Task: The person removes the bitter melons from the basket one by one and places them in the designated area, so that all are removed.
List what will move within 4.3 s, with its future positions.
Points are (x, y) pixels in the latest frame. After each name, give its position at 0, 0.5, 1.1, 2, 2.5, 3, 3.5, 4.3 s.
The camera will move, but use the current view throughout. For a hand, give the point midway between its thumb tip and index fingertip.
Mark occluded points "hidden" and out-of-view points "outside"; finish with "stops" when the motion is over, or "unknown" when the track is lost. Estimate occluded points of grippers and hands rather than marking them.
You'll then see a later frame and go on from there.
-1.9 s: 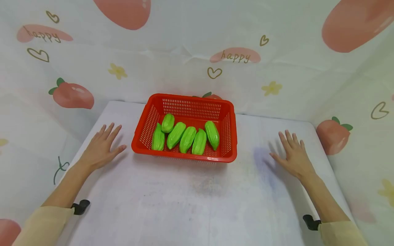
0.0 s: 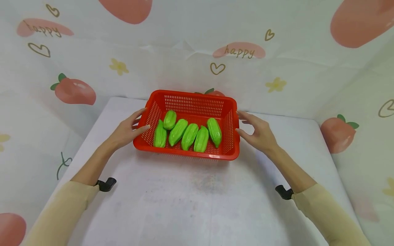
green bitter melon: (215, 132) (215, 132) (215, 132) (215, 132) (215, 132) (213, 132) (212, 130) (209, 125)
right hand: (236, 122) (225, 121) (214, 118) (208, 118) (207, 123) (204, 122) (206, 122) (204, 118)

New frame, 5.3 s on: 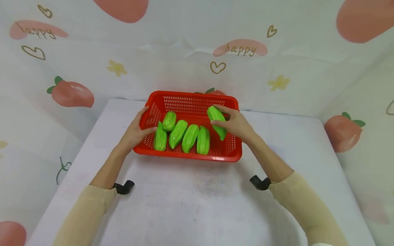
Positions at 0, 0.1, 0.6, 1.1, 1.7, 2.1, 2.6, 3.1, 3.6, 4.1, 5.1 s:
green bitter melon: (217, 122) (219, 121) (232, 120) (245, 120) (250, 119) (253, 119) (253, 118) (251, 119) (252, 121) (252, 122) (249, 121)
right hand: (211, 113) (213, 113) (228, 111) (242, 112) (249, 111) (252, 111) (253, 111) (251, 111) (251, 113) (253, 112) (259, 111)

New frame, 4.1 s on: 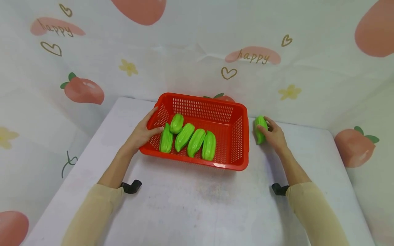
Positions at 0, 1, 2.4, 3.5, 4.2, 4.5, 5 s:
right hand: (261, 120) (268, 119) (254, 131) (230, 135) (216, 132) (212, 131) (208, 135)

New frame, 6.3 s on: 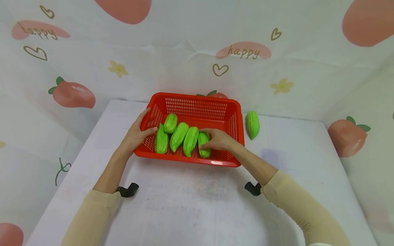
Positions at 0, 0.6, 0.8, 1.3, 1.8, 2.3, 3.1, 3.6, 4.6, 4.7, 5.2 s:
green bitter melon: (204, 144) (205, 142) (205, 140) (205, 137) (211, 133) (219, 128) (238, 124) (250, 123) (267, 121) (267, 121) (271, 121)
right hand: (197, 140) (198, 136) (198, 135) (198, 131) (205, 127) (215, 121) (235, 115) (248, 114) (267, 113) (267, 113) (272, 113)

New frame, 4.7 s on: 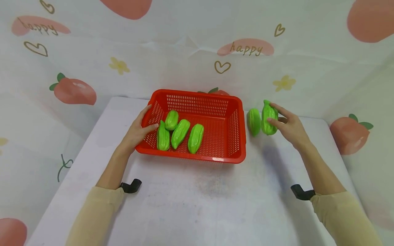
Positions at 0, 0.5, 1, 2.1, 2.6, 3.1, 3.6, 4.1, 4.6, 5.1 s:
right hand: (269, 110) (274, 110) (273, 114) (267, 117) (268, 115) (275, 115) (273, 114) (266, 115) (253, 116) (239, 119)

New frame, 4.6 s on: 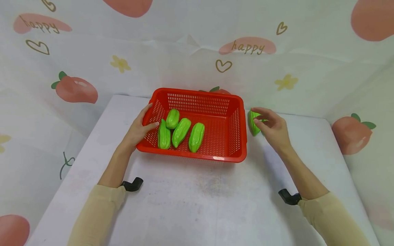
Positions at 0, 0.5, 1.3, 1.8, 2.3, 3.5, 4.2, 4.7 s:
right hand: (254, 115) (240, 118) (216, 121) (207, 123) (200, 127) (190, 130) stops

